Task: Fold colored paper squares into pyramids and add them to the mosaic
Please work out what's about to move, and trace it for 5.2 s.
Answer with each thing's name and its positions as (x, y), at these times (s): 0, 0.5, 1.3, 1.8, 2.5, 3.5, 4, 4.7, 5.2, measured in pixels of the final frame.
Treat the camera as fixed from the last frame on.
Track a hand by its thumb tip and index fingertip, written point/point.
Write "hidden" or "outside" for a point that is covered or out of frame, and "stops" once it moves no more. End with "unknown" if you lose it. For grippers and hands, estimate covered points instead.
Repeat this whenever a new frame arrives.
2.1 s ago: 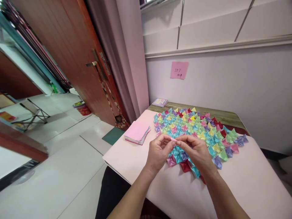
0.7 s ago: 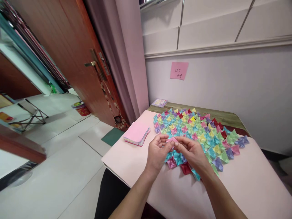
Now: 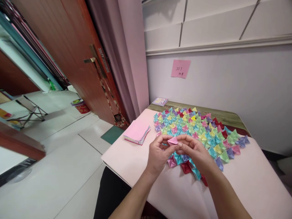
pink folded paper pyramid: (173, 141) (174, 140) (172, 142) (172, 143) (168, 144) (169, 144) (166, 145) (245, 137) (242, 172)
left hand: (179, 146)/(173, 138) (174, 144)/(177, 143) (169, 142)/(170, 141) (173, 148)/(169, 142) (169, 145)/(172, 144) (168, 143)/(170, 142) (167, 142)/(167, 141) (146, 145)/(143, 140) (151, 155)/(150, 145)
right hand: (178, 143)/(175, 141) (178, 142)/(174, 138) (177, 142)/(174, 137) (178, 141)/(174, 137) (172, 145)/(171, 147) (174, 144)/(172, 144) (173, 150)/(169, 150) (249, 145)/(249, 145) (247, 184)/(247, 183)

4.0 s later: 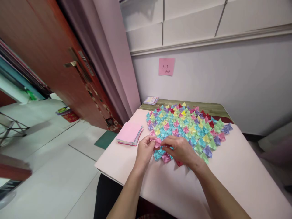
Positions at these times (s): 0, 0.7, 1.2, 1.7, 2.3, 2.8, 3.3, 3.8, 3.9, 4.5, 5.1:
pink folded paper pyramid: (156, 142) (224, 124) (225, 157) (199, 164) (172, 163) stops
pink origami paper square: (129, 132) (129, 132) (129, 132) (129, 132) (129, 132) (129, 132) (129, 132) (129, 131) (129, 131) (154, 126) (167, 139)
left hand: (157, 140)/(157, 139) (138, 145)/(136, 141) (144, 154)/(143, 145) (144, 156)/(145, 147) (144, 157)/(145, 150) (143, 157)/(145, 152) (141, 155)/(143, 151) (133, 139)/(133, 134) (132, 138)/(132, 135) (144, 150)/(152, 146) (152, 136)/(157, 137)
right hand: (163, 146)/(160, 147) (227, 132)/(227, 132) (229, 166)/(230, 165) (202, 175)/(204, 177) (173, 170)/(176, 177) (170, 167)/(175, 169) (177, 182)/(182, 194) (172, 179)/(176, 186) (173, 179)/(177, 186) (175, 134)/(155, 139) (188, 134)/(170, 128)

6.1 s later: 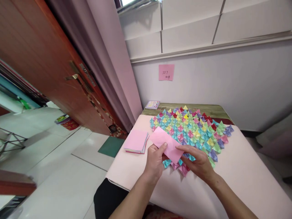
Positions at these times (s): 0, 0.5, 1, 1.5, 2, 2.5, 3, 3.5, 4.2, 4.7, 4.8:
pink origami paper square: (166, 144) (165, 141) (169, 148) (174, 150) (175, 151) (169, 149) (170, 148) (172, 147) (172, 148) (175, 151) (174, 153)
left hand: (169, 142)/(168, 142) (172, 146)/(170, 143) (165, 144)/(166, 144) (169, 146)/(172, 150) (175, 153)/(175, 150) (169, 149)/(169, 148) (170, 150)/(170, 147) (172, 151)/(174, 148) (172, 151)/(173, 150) (175, 159)/(177, 158) (175, 162)/(176, 161)
right hand: (183, 155)/(177, 148) (178, 147)/(181, 150) (176, 150)/(178, 153) (177, 151)/(178, 152) (176, 155)/(177, 145) (178, 160)/(181, 154) (178, 158)/(175, 152) (179, 158)/(180, 153) (176, 158)/(176, 154) (176, 159)/(178, 161) (176, 159)/(179, 162)

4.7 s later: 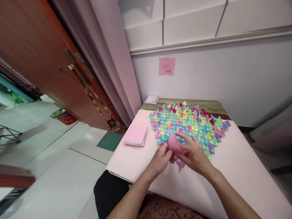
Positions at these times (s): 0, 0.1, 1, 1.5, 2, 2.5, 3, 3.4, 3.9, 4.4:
pink origami paper square: (175, 144) (174, 145) (172, 141) (169, 143) (173, 142) (174, 142) (173, 139) (171, 138) (171, 141) (169, 141)
left hand: (174, 151)/(176, 150) (175, 154)/(176, 153) (176, 143)/(178, 146) (173, 142)/(174, 142) (176, 144)/(177, 142) (177, 145)/(178, 141) (165, 139)/(174, 139) (172, 141)/(172, 141) (169, 145)/(170, 140) (171, 144)/(168, 141)
right hand: (176, 151)/(177, 153) (175, 151)/(178, 154) (175, 142)/(178, 147) (176, 142)/(175, 142) (178, 142)/(176, 133) (177, 143)/(176, 136) (177, 150)/(174, 148) (175, 144)/(174, 139) (175, 144)/(174, 139) (175, 143)/(173, 136)

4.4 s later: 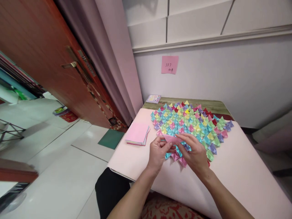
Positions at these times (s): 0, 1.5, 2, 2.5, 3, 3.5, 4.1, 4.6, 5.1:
pink origami paper square: (172, 140) (177, 149) (173, 140) (175, 140) (175, 143) (173, 141) (177, 147) (175, 145) (175, 140)
left hand: (174, 143)/(170, 140) (176, 147)/(173, 149) (175, 143)/(172, 144) (175, 144)/(172, 140) (176, 145)/(175, 145) (177, 143)/(173, 143) (180, 150)/(180, 147) (176, 143)/(171, 140) (179, 143)/(175, 146)
right hand: (178, 143)/(176, 136) (180, 147)/(182, 151) (177, 145)/(173, 144) (176, 146)/(175, 137) (178, 145)/(176, 145) (181, 144)/(177, 139) (180, 147)/(180, 152) (178, 145)/(178, 144) (179, 144)/(177, 141)

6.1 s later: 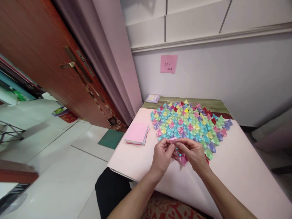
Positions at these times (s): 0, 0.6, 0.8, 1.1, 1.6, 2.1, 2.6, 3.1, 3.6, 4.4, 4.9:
pink origami paper square: (173, 140) (177, 141) (176, 141) (176, 143) (172, 146) (172, 142) (171, 142) (172, 148) (175, 151) (170, 155) (165, 163)
left hand: (178, 143)/(176, 144) (178, 144)/(177, 146) (178, 144)/(179, 145) (178, 145)/(174, 143) (174, 143)/(171, 146) (171, 138)/(170, 141) (175, 143)/(174, 145) (175, 149)/(173, 145) (173, 154)/(177, 156) (171, 156)/(174, 155) (165, 163)/(167, 162)
right hand: (177, 144)/(175, 142) (179, 146)/(178, 139) (179, 146)/(177, 140) (179, 144)/(177, 145) (174, 146)/(172, 145) (176, 143)/(174, 140) (175, 145)/(172, 144) (177, 147)/(174, 145) (178, 154)/(174, 154) (173, 158)/(171, 158) (171, 166)/(168, 162)

